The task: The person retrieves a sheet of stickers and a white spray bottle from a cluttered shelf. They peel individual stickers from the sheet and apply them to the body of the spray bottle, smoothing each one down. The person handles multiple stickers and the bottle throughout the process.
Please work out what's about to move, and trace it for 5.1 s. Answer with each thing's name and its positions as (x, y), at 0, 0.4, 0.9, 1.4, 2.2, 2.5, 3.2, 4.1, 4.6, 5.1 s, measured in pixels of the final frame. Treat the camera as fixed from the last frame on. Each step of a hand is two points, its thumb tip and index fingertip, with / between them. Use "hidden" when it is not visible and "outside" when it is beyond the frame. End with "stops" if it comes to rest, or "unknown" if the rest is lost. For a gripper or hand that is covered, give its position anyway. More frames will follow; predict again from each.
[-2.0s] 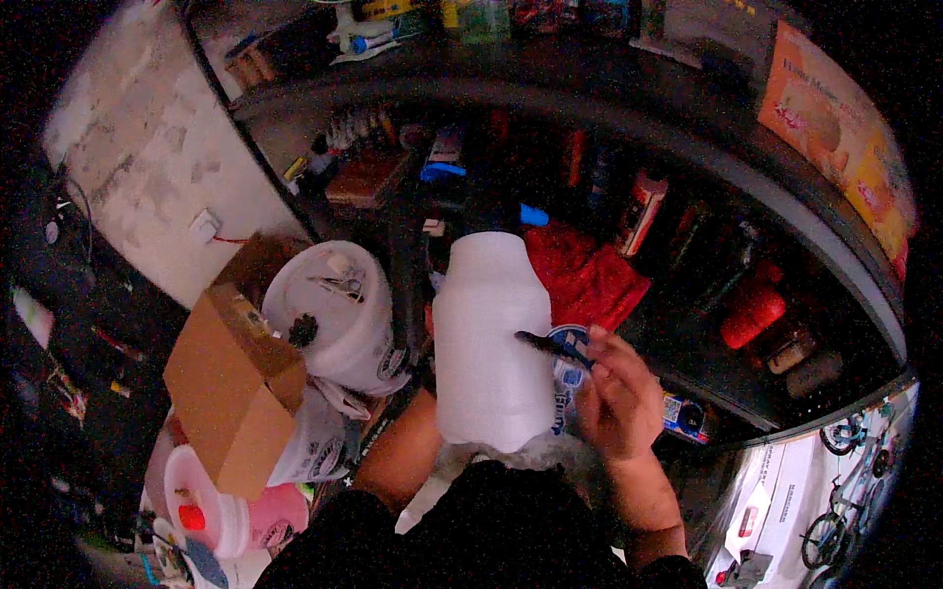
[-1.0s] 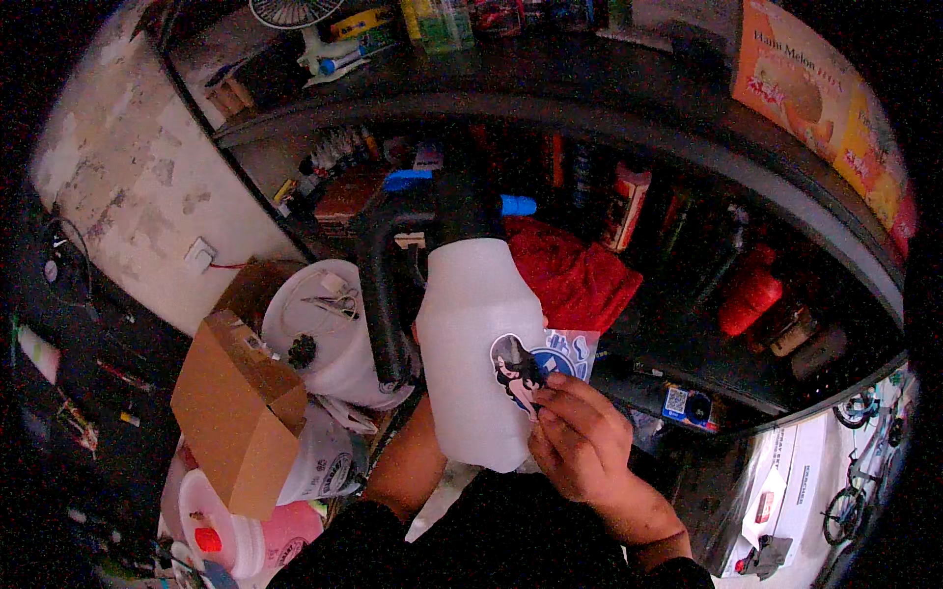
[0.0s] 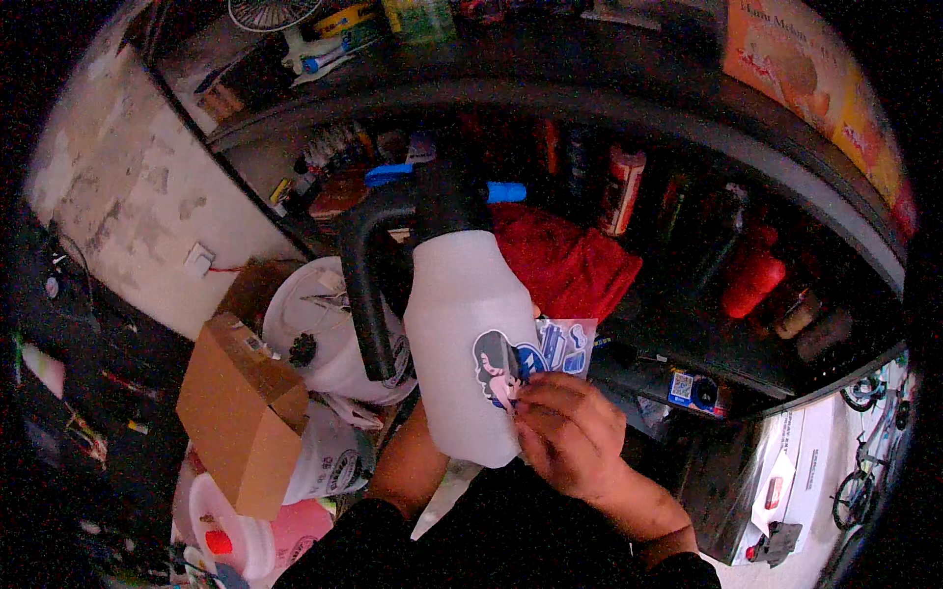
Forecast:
white pump spray bottle: (466, 317) (474, 323) (464, 319) (461, 317) (459, 319) (460, 318) (472, 317) (468, 326) (484, 319) (540, 289)
cartoon girl sticker: (497, 370) (565, 343) (532, 356) (523, 366) (511, 371) (511, 372) (534, 355) (509, 370) (531, 371) (593, 308)
clear sticker sheet: (567, 345) (568, 367) (567, 334) (568, 339) (567, 345) (567, 345) (567, 330) (574, 355) (572, 338) (524, 418)
left hand: (488, 309)/(514, 293) (485, 306)/(510, 291) (485, 303)/(510, 290) (481, 301)/(506, 288) (478, 316)/(506, 296) (480, 315)/(508, 295) (479, 300)/(509, 279) (468, 308)/(500, 283) (473, 307)/(503, 284) (497, 314)/(506, 304)
right hand: (518, 423)/(527, 410) (606, 357)/(613, 351) (549, 407)/(561, 398) (540, 418)/(558, 413) (521, 427)/(534, 409) (525, 425)/(537, 416) (493, 465)/(524, 363) (517, 494)/(501, 411) (512, 452)/(562, 336) (592, 366)/(596, 305)

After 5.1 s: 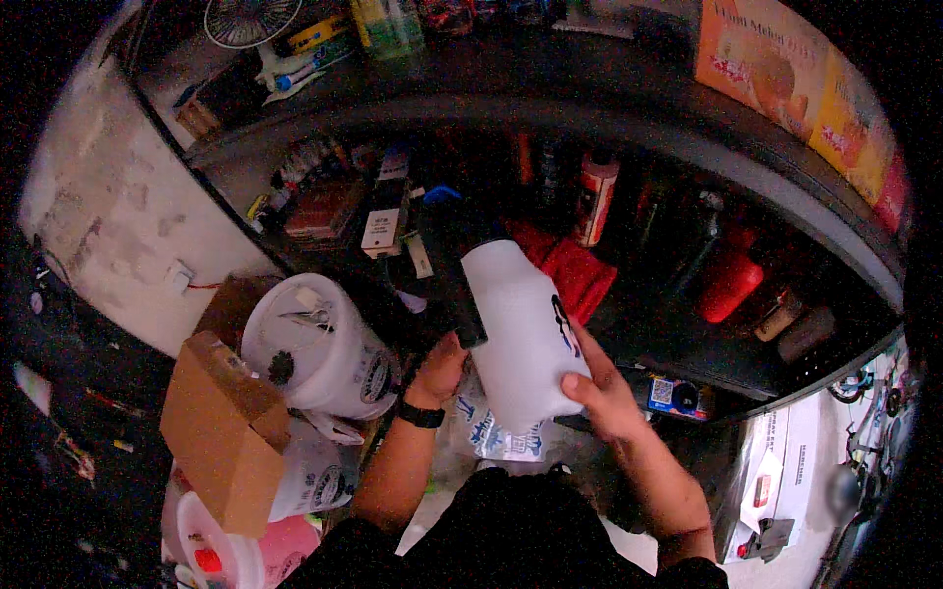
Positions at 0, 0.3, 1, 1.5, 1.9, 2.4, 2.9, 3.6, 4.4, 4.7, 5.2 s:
white pump spray bottle: (510, 306) (542, 272) (517, 265) (523, 248) (522, 233) stops
cartoon girl sticker: (563, 324) (568, 261) (530, 249) (532, 226) (533, 212) stops
clear sticker sheet: (501, 430) (516, 400) (531, 377) (535, 361) (544, 365) (540, 371) (540, 373) (553, 377) (541, 354) (550, 375) (564, 356)
blue car sticker: hidden hidden (527, 341) (531, 322) (532, 326) (532, 314) (541, 331) (553, 355) (586, 322) (607, 246) (586, 214)
Foam Sprayer lettering sticker: hidden hidden (553, 373) (562, 355) (567, 360) hidden hidden hidden (563, 340) (567, 366) hidden
left hand: (470, 329)/(480, 318) (506, 354)/(507, 332) (503, 362)/(498, 322) (500, 339)/(497, 306) (504, 337)/(504, 307) (521, 329)/(520, 311) (528, 337)/(531, 329) (529, 351)/(527, 337) (505, 348)/(492, 327) (520, 357)/(520, 325) (557, 281)/(565, 279)
right hand: (562, 381)/(568, 319) (567, 302)/(580, 260) (554, 296)/(579, 228) (559, 269)/(580, 203) (561, 252)/(571, 192) (535, 325)/(539, 301) (545, 340)/(548, 326) (584, 332)/(578, 332) (614, 320)/(608, 325) (628, 238)/(618, 236) (603, 207)/(602, 203)

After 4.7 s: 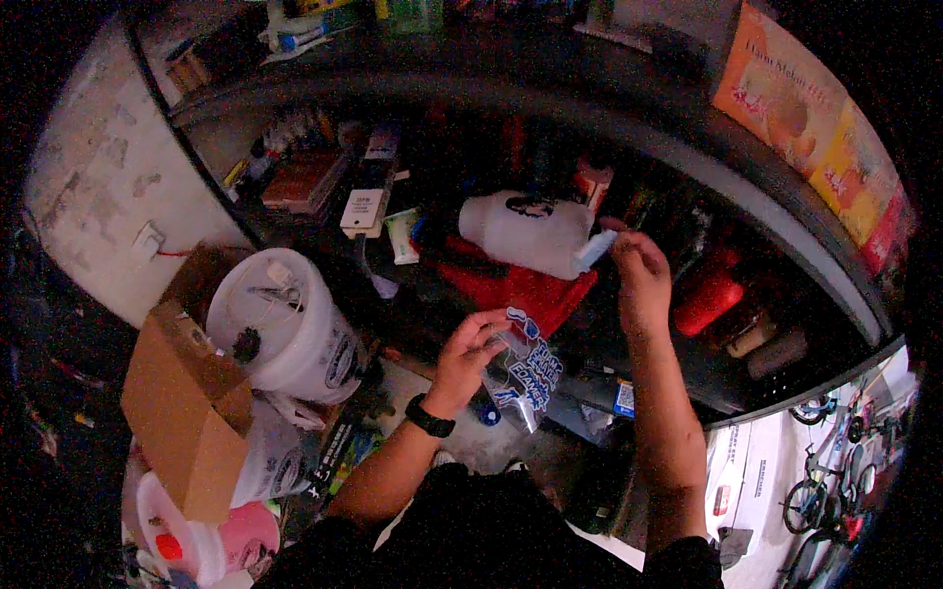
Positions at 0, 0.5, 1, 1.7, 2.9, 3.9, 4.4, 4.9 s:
white pump spray bottle: (516, 230) (516, 230) (505, 248) (485, 274) (470, 303) (469, 305) (472, 309) (483, 320)
cartoon girl sticker: (529, 208) (529, 208) (503, 222) (470, 269) (442, 329) (441, 332) (444, 341) (463, 355)
clear sticker sheet: (526, 371) (539, 353) (549, 366) (526, 378) hidden (563, 368) (530, 372) hidden
blue car sticker: (595, 249) (575, 215) (587, 220) (526, 324) (507, 311) (508, 315) (537, 276) (510, 259)
left hand: (496, 351)/(499, 319) (540, 279)/(546, 277) (507, 271)/(541, 283) (447, 292)/(509, 289) (429, 342)/(464, 324) (431, 348)/(464, 327) (432, 353)/(465, 340) (458, 362)/(475, 357)
right hand: (618, 244)/(608, 241) (594, 211)/(592, 206) (608, 217)/(602, 215) (546, 323)/(542, 320) (512, 331)/(516, 326) (512, 332)/(516, 326) (548, 288)/(551, 280) (509, 281)/(512, 273)

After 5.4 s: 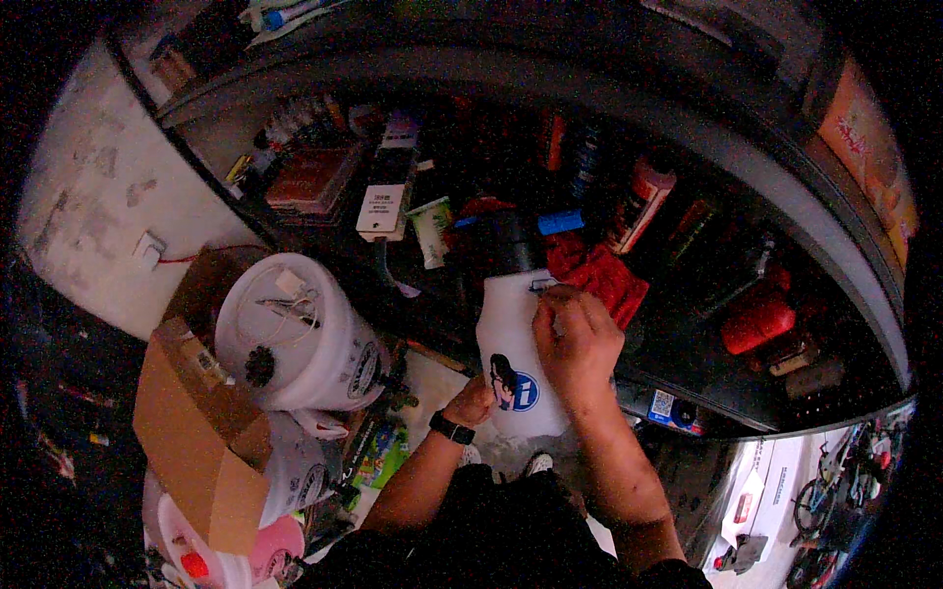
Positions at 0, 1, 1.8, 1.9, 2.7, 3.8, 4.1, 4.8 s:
white pump spray bottle: (516, 334) (509, 334) (511, 336) (510, 336) (510, 336) (505, 335) (510, 331) (574, 257)
cartoon girl sticker: (502, 381) (493, 380) (494, 383) (494, 383) (492, 381) (489, 381) (482, 371) (579, 230)
clear sticker sheet: hidden hidden (598, 371) (599, 371) (596, 376) (596, 384) (586, 385) (561, 387)
blue car sticker: (545, 284) (532, 298) (528, 304) (529, 302) (533, 299) (525, 299) (517, 288) hidden
left hand: (499, 377)/(515, 367) (486, 373)/(506, 362) (483, 365)/(507, 352) (483, 365)/(507, 351) (476, 360)/(505, 345) (471, 360)/(502, 344) (467, 362)/(502, 345) (536, 378)/(525, 323)
right hand: (550, 310)/(552, 301) (530, 334)/(538, 314) (510, 352)/(544, 292) (511, 350)/(548, 291) (509, 348)/(517, 302) (506, 345)/(509, 308) (508, 355)/(535, 290) (628, 283)/(638, 235)

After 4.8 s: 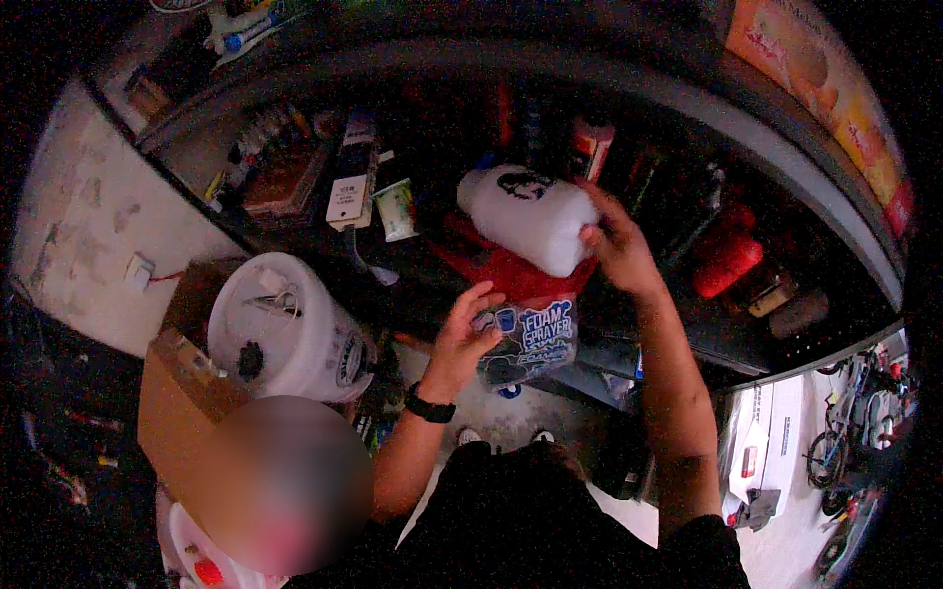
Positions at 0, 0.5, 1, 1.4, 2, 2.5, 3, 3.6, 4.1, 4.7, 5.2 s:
clear sticker sheet: (530, 342) (522, 327) (519, 331) (508, 365) (504, 358) (506, 358) (510, 365) (516, 387) (514, 397) (528, 368) (605, 172)
Foam Sprayer lettering sticker: (547, 322) (533, 310) (533, 308) (514, 321) hidden hidden hidden (521, 342) (528, 354) (595, 337) (677, 352)
left hand: (504, 334)/(488, 284) (493, 331)/(475, 293) (483, 325)/(479, 309) (500, 347)/(492, 337) (502, 364)/(493, 351) (504, 368)/(493, 357) (504, 374)/(499, 362) (506, 379)/(499, 368) (498, 377)/(494, 366) (483, 351)/(475, 345) (422, 112)/(402, 88)
right hand: (578, 231)/(585, 188) (552, 269)/(589, 189) (578, 272)/(600, 219) (517, 354)/(529, 326) (523, 367)/(526, 352) (530, 365)/(527, 354) (524, 373)/(525, 360) (533, 374)/(527, 367) (545, 363)/(540, 361) (628, 342)/(620, 345) (707, 367)/(693, 362)

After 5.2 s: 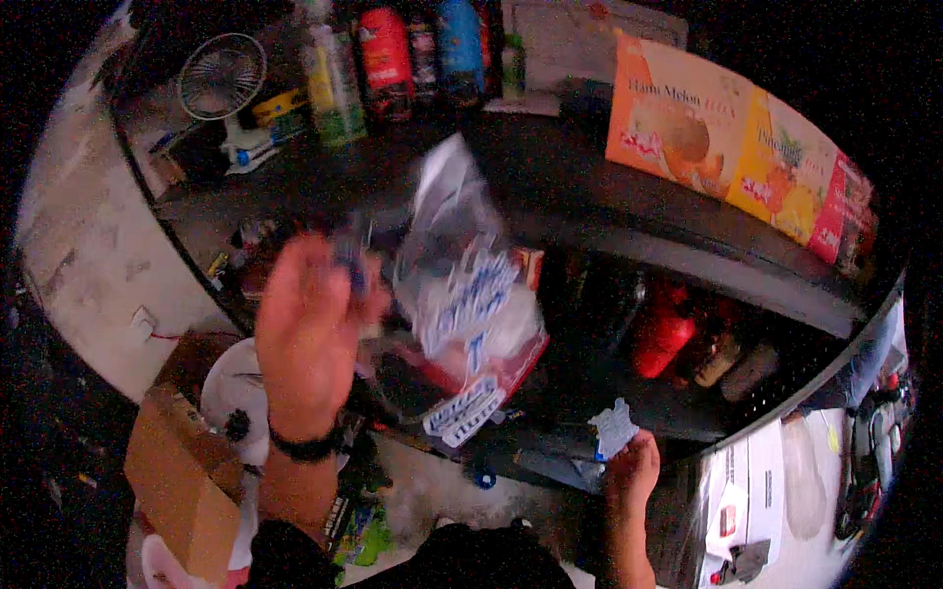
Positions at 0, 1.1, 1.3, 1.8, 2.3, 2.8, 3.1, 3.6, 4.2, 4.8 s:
white pump spray bottle: (494, 324) (494, 324) (494, 324) (385, 314) (387, 372) (326, 449) (335, 500) (378, 552) (382, 568) (380, 575)
cartoon girl sticker: (454, 293) (454, 293) (454, 293) (464, 291) (426, 424) hidden hidden hidden hidden hidden
clear sticker sheet: (460, 294) (479, 171) (479, 171) (479, 171) (479, 171) (479, 171) hidden hidden hidden hidden
blue car sticker: hidden hidden hidden hidden (441, 330) (316, 463) hidden hidden hidden hidden
Foam Sprayer lettering sticker: (613, 428) (514, 272) (481, 262) (499, 273) (565, 353) (521, 448) (500, 473) (474, 516) (461, 516) (454, 538)
left hand: (329, 272)/(325, 250) (470, 380)/(474, 372) (430, 356)/(447, 348) (445, 332)/(439, 325) (409, 376)/(422, 364) (364, 433)/(371, 435) (351, 477)/(357, 476) (401, 538)/(399, 529) (398, 561)/(431, 525) (400, 555)/(406, 546)
right hand: (646, 438)/(630, 436) (534, 277)/(529, 264) (502, 276)/(505, 250) (526, 282)/(524, 270) (594, 353)/(577, 350) (557, 447)/(557, 448) (536, 473)/(534, 474) (506, 538)/(510, 529) (487, 535)/(491, 538) (469, 573)/(470, 569)

